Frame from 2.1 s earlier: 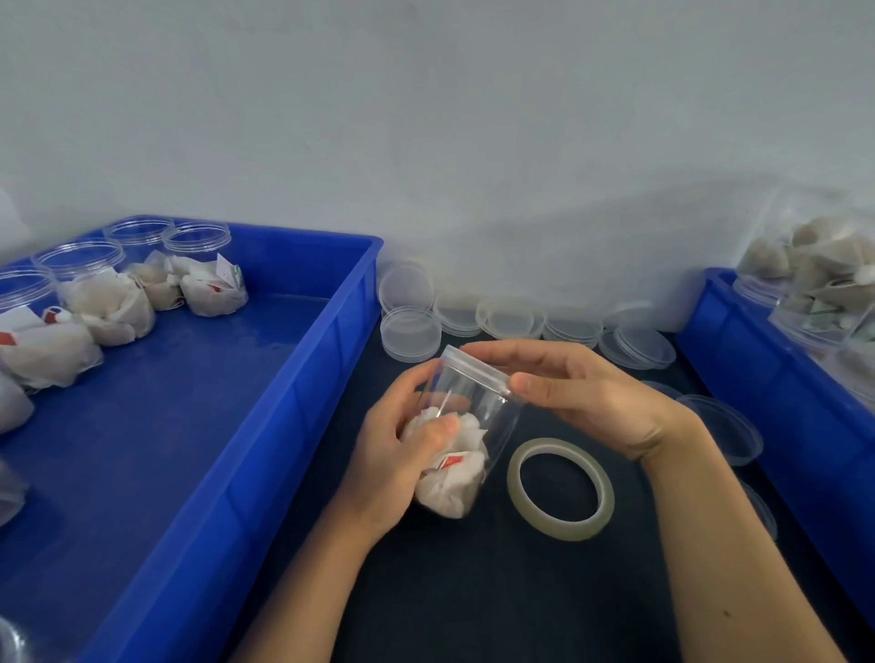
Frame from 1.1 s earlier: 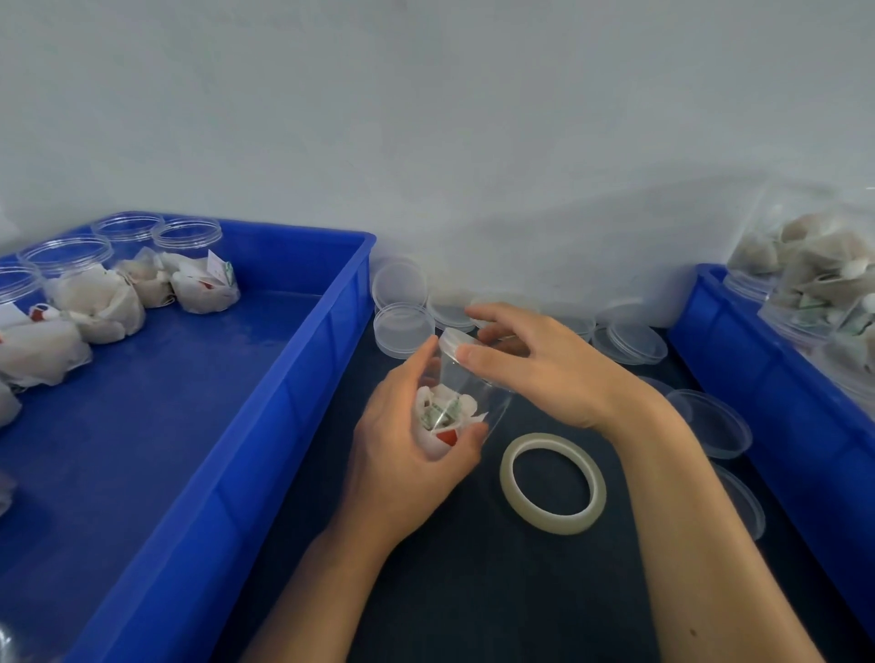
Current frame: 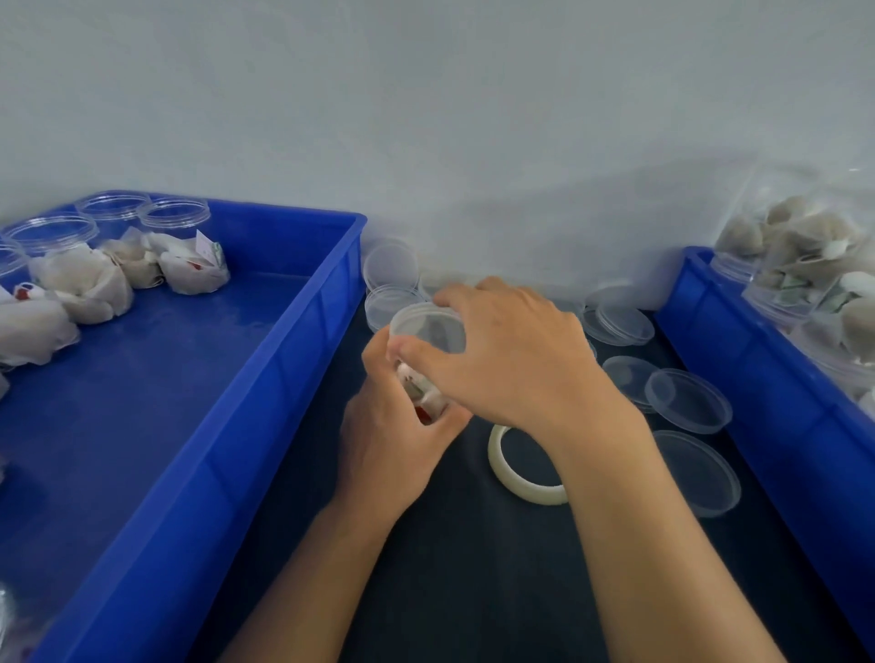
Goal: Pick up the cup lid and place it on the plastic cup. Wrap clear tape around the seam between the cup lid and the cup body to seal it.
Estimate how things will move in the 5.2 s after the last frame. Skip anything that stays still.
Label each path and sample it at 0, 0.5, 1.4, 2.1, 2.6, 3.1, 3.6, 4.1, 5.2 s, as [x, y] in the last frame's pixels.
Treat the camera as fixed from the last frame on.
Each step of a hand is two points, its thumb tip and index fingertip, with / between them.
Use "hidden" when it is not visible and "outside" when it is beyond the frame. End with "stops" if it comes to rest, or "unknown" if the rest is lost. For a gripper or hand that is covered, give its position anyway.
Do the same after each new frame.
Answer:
clear plastic cup of tea bags: [427, 379] [447, 381] [454, 377] stops
clear round cup lid: [431, 329] [448, 330] stops
roll of clear tape: [539, 458] [536, 455] [536, 383] [561, 371] [565, 370] [542, 428] [541, 415] [536, 422] hidden
left hand: [478, 405]/[399, 331] [483, 416]/[403, 328] [504, 394]/[498, 342] [506, 405]/[500, 383] [498, 402]/[498, 398] [502, 404]/[502, 396] [497, 405]/[497, 396] [492, 399]/[491, 390] [445, 381]/[441, 335]
right hand: [396, 334]/[435, 306] [488, 457]/[516, 455] [520, 432]/[515, 422] [529, 424]/[525, 405] [532, 416]/[534, 376] [517, 420]/[518, 397] [535, 407]/[522, 404] [529, 407]/[518, 360] [517, 400]/[489, 349]

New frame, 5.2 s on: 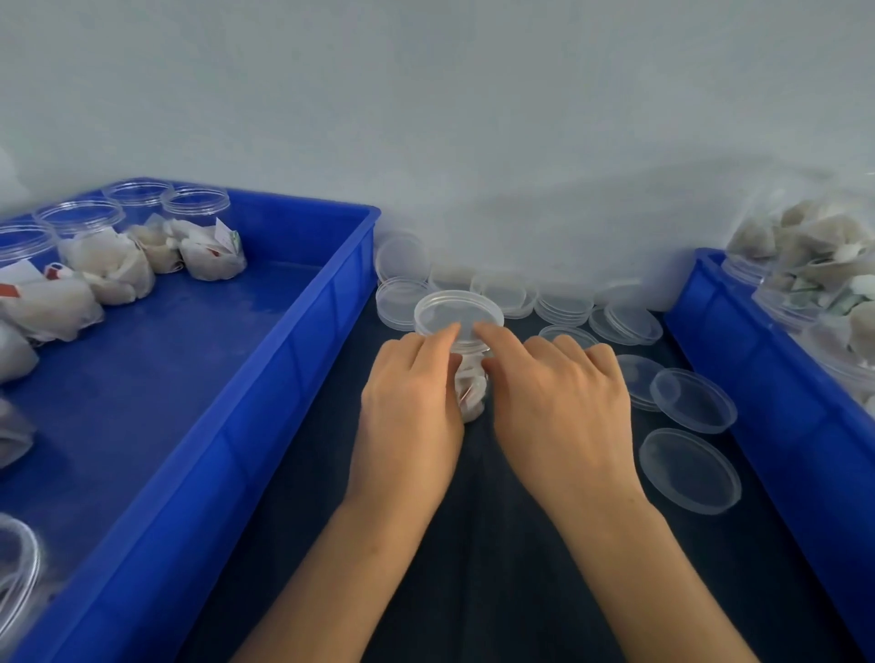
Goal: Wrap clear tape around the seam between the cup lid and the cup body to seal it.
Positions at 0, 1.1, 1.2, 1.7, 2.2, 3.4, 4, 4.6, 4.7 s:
clear plastic cup of tea bags: [459, 364] [455, 366] [454, 367] [452, 393] [461, 404] [463, 414] [469, 432] [482, 406] [473, 405]
clear round cup lid: [458, 317] [458, 317] [459, 319] [469, 336] [479, 343] [483, 352] [493, 364] [502, 357] [494, 354]
roll of clear tape: hidden hidden hidden [528, 383] hidden [545, 401] stops
left hand: [452, 369]/[450, 325] [458, 354]/[428, 305] [454, 351]/[440, 321] [466, 348]/[436, 342] [468, 346]/[446, 354] [479, 350]/[463, 357] [473, 340]/[476, 385] [527, 437]/[466, 317] [517, 429]/[455, 314]
right hand: [521, 391]/[496, 340] [516, 372]/[508, 369] [516, 370]/[507, 367] [543, 383]/[537, 364] [537, 383]/[533, 377] [546, 390]/[512, 356] [534, 389]/[505, 359] [553, 392]/[516, 363] [548, 388]/[524, 361]

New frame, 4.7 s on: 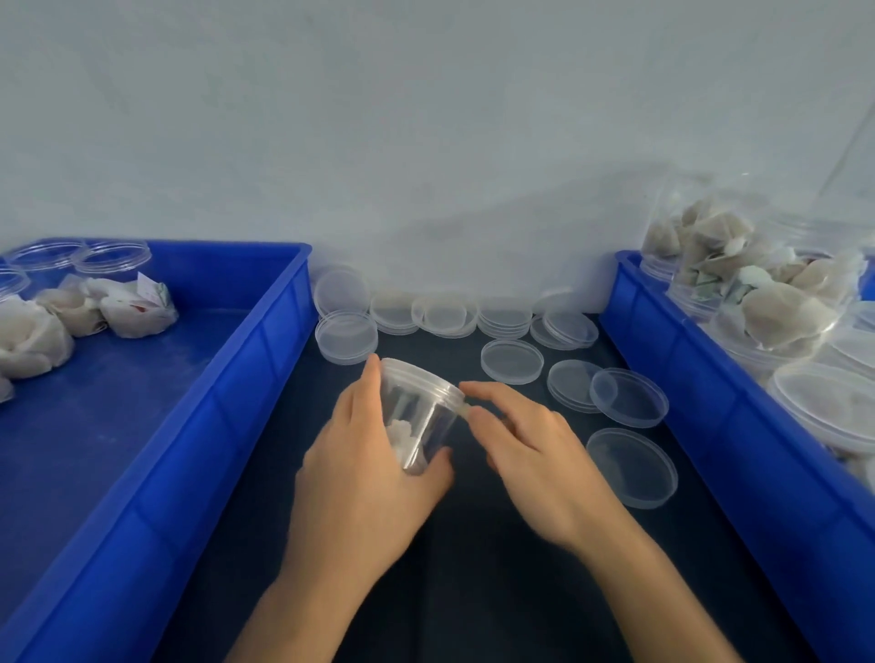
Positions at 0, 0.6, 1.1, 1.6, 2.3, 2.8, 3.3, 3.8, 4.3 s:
clear plastic cup of tea bags: [407, 437] [415, 451] [407, 446] [408, 458] [404, 473] [400, 478] [402, 483] [402, 463] [396, 469]
clear round cup lid: [422, 383] [435, 385] [424, 386] [423, 390] [413, 399] [411, 403] [415, 403] [409, 393] [406, 399]
left hand: [455, 455]/[380, 348] [450, 457]/[412, 364] [469, 456]/[409, 373] [431, 453]/[403, 388] [445, 420]/[399, 375] [405, 400]/[412, 406] [398, 397]/[425, 416] [428, 413]/[382, 349] [409, 404]/[389, 360]
right hand: [480, 410]/[456, 385] [475, 402]/[450, 383] [472, 409]/[445, 388] [472, 405]/[450, 393] [456, 411]/[432, 387] [470, 419]/[449, 386] [459, 420]/[429, 403] [451, 421]/[428, 377] [464, 415]/[445, 382]

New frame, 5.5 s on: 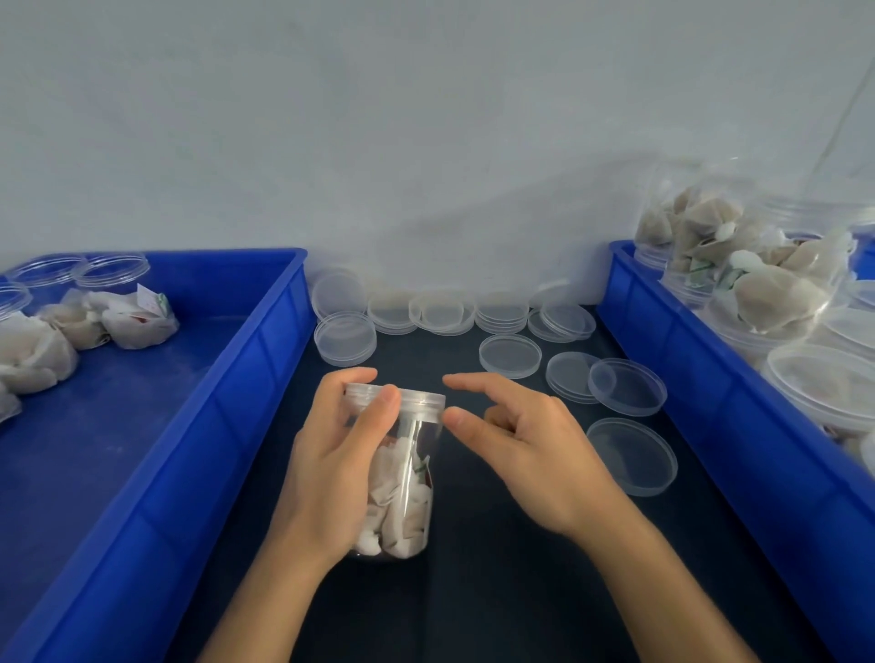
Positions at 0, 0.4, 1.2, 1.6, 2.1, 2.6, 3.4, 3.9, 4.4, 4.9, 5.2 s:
roll of clear tape: hidden hidden [470, 415] [483, 432] [483, 424] [480, 426] [486, 432] [502, 438] [495, 439] [489, 433] [475, 446]
left hand: [383, 395]/[386, 375] [379, 395]/[396, 397] [381, 392]/[370, 357] [380, 395]/[384, 377] [394, 398]/[378, 373] [369, 390]/[393, 395] [413, 404]/[380, 372] [412, 401]/[378, 364] [417, 412]/[384, 381] [428, 418]/[388, 377] [409, 419]/[367, 356]
right hand: [453, 410]/[448, 378] [442, 414]/[428, 402] [453, 413]/[433, 377] [447, 412]/[435, 388] [441, 415]/[436, 394] [467, 415]/[444, 382] [453, 420]/[426, 395] [462, 419]/[485, 434] [454, 413]/[505, 461] [457, 417]/[507, 458] [451, 417]/[498, 460]

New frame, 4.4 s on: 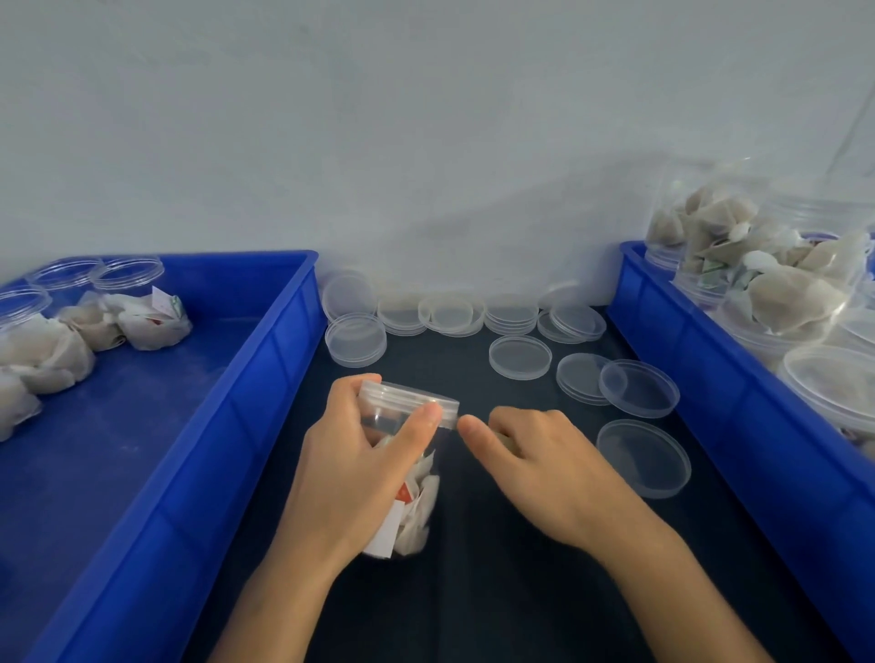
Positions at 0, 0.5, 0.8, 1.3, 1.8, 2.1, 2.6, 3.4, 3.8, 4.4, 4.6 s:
clear plastic cup of tea bags: [401, 472] [393, 472] [394, 483] [389, 478] [396, 480] [397, 484] [409, 485] [442, 482] [422, 464] stops
clear round cup lid: [409, 402] [405, 401] [402, 409] [400, 406] [405, 407] [410, 412] [411, 401] [430, 402] [407, 392] stops
roll of clear tape: [507, 440] [502, 435] [488, 448] [497, 437] [504, 439] [509, 441] [513, 434] [502, 441] [490, 454] stops
left hand: [431, 414]/[396, 383] [442, 419]/[401, 379] [423, 420]/[380, 358] [438, 411]/[390, 385] [448, 413]/[396, 390] [458, 423]/[401, 391] [393, 384]/[439, 428] [426, 391]/[442, 423] [415, 395]/[397, 377] [426, 393]/[378, 365] [426, 400]/[384, 365]
right hand: [467, 415]/[517, 462] [470, 419]/[519, 459] [465, 418]/[510, 462] [465, 419]/[514, 459] [460, 417]/[516, 454] [462, 423]/[529, 454] [509, 394]/[556, 439] [462, 465]/[487, 483] [468, 396]/[460, 395] [452, 407]/[449, 409] [459, 409]/[452, 419]

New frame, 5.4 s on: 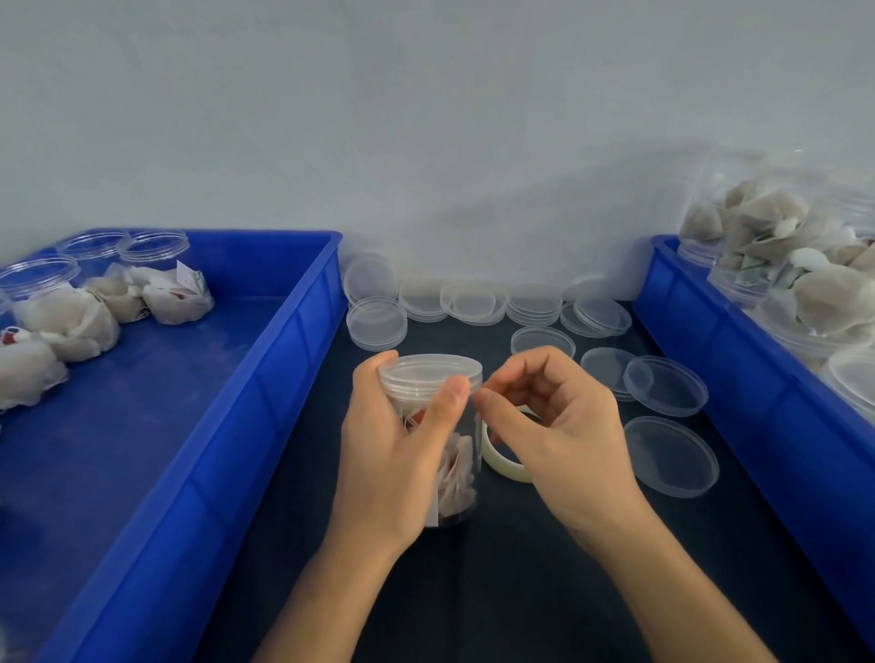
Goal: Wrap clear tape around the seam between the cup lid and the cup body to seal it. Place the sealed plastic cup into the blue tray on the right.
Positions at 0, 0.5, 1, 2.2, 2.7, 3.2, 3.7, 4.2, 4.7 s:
clear plastic cup of tea bags: [435, 444] [424, 444] [435, 447] [456, 475] [464, 478] [468, 474] [470, 473] [599, 457] outside
clear round cup lid: [431, 373] [420, 372] [433, 375] [453, 390] [463, 396] [466, 394] [466, 393] [597, 363] outside
left hand: [457, 385]/[405, 344] [439, 377]/[398, 345] [455, 385]/[405, 342] [440, 378]/[456, 404] [449, 397]/[459, 392] [443, 398]/[459, 396] [441, 398]/[462, 395] [564, 345]/[577, 333] outside/[866, 282]
right hand: [476, 400]/[493, 388] [498, 392]/[510, 387] [488, 401]/[500, 393] [482, 405]/[471, 368] [488, 402]/[471, 371] [503, 397]/[478, 369] [496, 394]/[479, 367] [579, 368]/[580, 342] outside

